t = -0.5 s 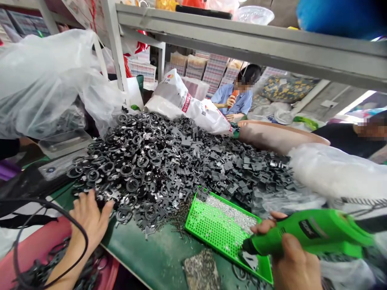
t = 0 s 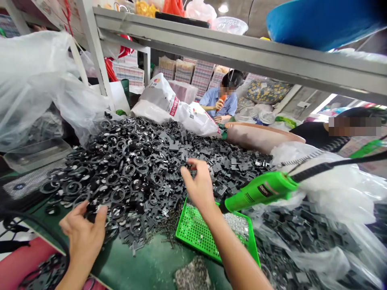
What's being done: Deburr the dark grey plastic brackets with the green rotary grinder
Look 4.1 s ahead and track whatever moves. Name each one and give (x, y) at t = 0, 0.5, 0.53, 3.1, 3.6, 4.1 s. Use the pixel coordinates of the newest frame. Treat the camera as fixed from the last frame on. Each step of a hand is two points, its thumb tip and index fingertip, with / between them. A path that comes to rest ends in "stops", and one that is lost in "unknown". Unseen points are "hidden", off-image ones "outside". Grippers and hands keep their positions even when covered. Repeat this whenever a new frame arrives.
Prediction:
left hand: (105, 209)/(88, 203) (105, 204)/(98, 206) (112, 206)/(106, 206) (166, 248)/(166, 245) (151, 225)/(155, 222) (158, 239)/(160, 233)
right hand: (185, 172)/(186, 166) (199, 181)/(195, 178) (198, 180)/(194, 177) unknown

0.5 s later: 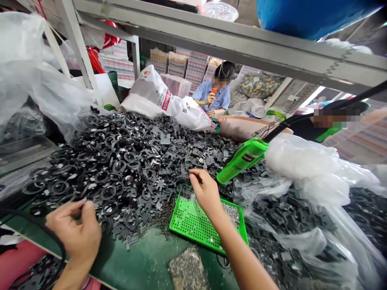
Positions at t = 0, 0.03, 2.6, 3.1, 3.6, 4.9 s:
left hand: (96, 200)/(89, 202) (104, 201)/(97, 202) (161, 238)/(161, 236) (145, 218)/(150, 214) (152, 230)/(154, 225) (156, 237)/(159, 237)

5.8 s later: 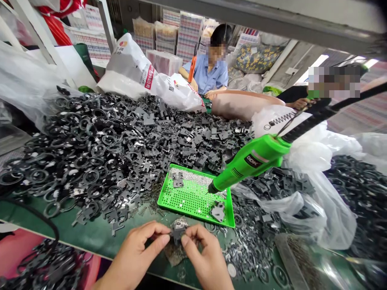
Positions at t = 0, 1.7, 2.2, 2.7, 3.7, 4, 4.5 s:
left hand: (169, 236)/(171, 241) (171, 244)/(184, 239) (155, 175)/(156, 177) (151, 165)/(148, 162) (175, 244)/(178, 226) stops
right hand: (182, 236)/(184, 247) (186, 235)/(193, 235) unknown

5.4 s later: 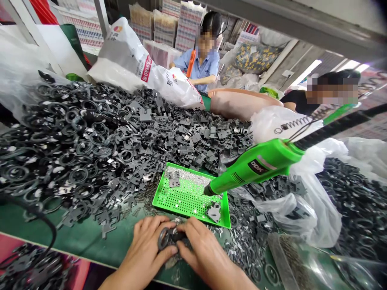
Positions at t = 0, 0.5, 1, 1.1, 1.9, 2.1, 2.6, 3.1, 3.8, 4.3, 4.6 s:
dark grey bracket base: (178, 237) (180, 245) (182, 255) (183, 254) (183, 252) (182, 252) (184, 250) (183, 252) (184, 250) hidden hidden
dark grey plastic ring piece: (166, 238) (169, 238) (171, 241) (171, 242) (172, 242) (172, 242) (174, 241) (172, 244) (169, 245) (171, 245) hidden
dark grey bracket plate: (214, 212) (214, 212) (214, 212) (214, 212) (214, 212) (214, 212) (214, 212) (212, 213) (210, 214) (185, 247) (176, 250)
left hand: (174, 246)/(176, 228) (175, 241)/(176, 233) (172, 242)/(175, 238) (172, 242)/(175, 238) (174, 243)/(175, 237) (175, 244)/(175, 237) (177, 245)/(176, 238) (175, 244)/(173, 239) (172, 245)/(169, 237) (156, 251)/(155, 236) (175, 261)/(178, 239)
right hand: (183, 243)/(176, 235) (179, 249)/(173, 241) (183, 237)/(180, 228) (185, 237)/(181, 236) (182, 234)/(183, 239) (182, 235)/(186, 240) (184, 233)/(188, 238) (176, 208)/(174, 204) (221, 213)/(212, 208) (199, 250)/(197, 238) (185, 260)/(182, 246)

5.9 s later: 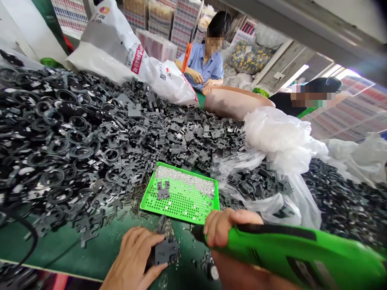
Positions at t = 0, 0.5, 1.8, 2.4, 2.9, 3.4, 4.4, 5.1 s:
green rotary grinder: (290, 256) (243, 244) (215, 258) (230, 205) (304, 278) outside (251, 285) (234, 193)
right hand: outside/(233, 217) (254, 274)/(206, 224) (191, 249)/(161, 243) (226, 220)/(206, 193) outside/(233, 229) outside/(202, 274) outside/(204, 258) (231, 203)/(213, 180)

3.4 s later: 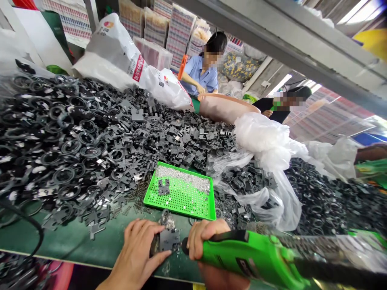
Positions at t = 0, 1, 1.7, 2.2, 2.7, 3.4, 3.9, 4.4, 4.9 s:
green rotary grinder: (248, 256) (238, 238) (227, 183) (238, 243) (227, 240) (246, 177) stops
dark grey notched bracket: (164, 187) (164, 187) (164, 187) (164, 187) (164, 187) (164, 187) (164, 187) (163, 217) (173, 234)
left hand: (167, 247)/(164, 230) (166, 248)/(164, 230) (167, 248)/(164, 229) (163, 250)/(164, 232) (165, 247)/(165, 231) (138, 216)/(141, 213) unknown
right hand: (246, 269)/(204, 237) (242, 245)/(205, 228) (225, 189)/(210, 174) (224, 257)/(195, 233) (231, 251)/(184, 229) (227, 199)/(223, 189) (212, 212)/(209, 215) (160, 227)/(163, 222) (220, 227)/(219, 230)

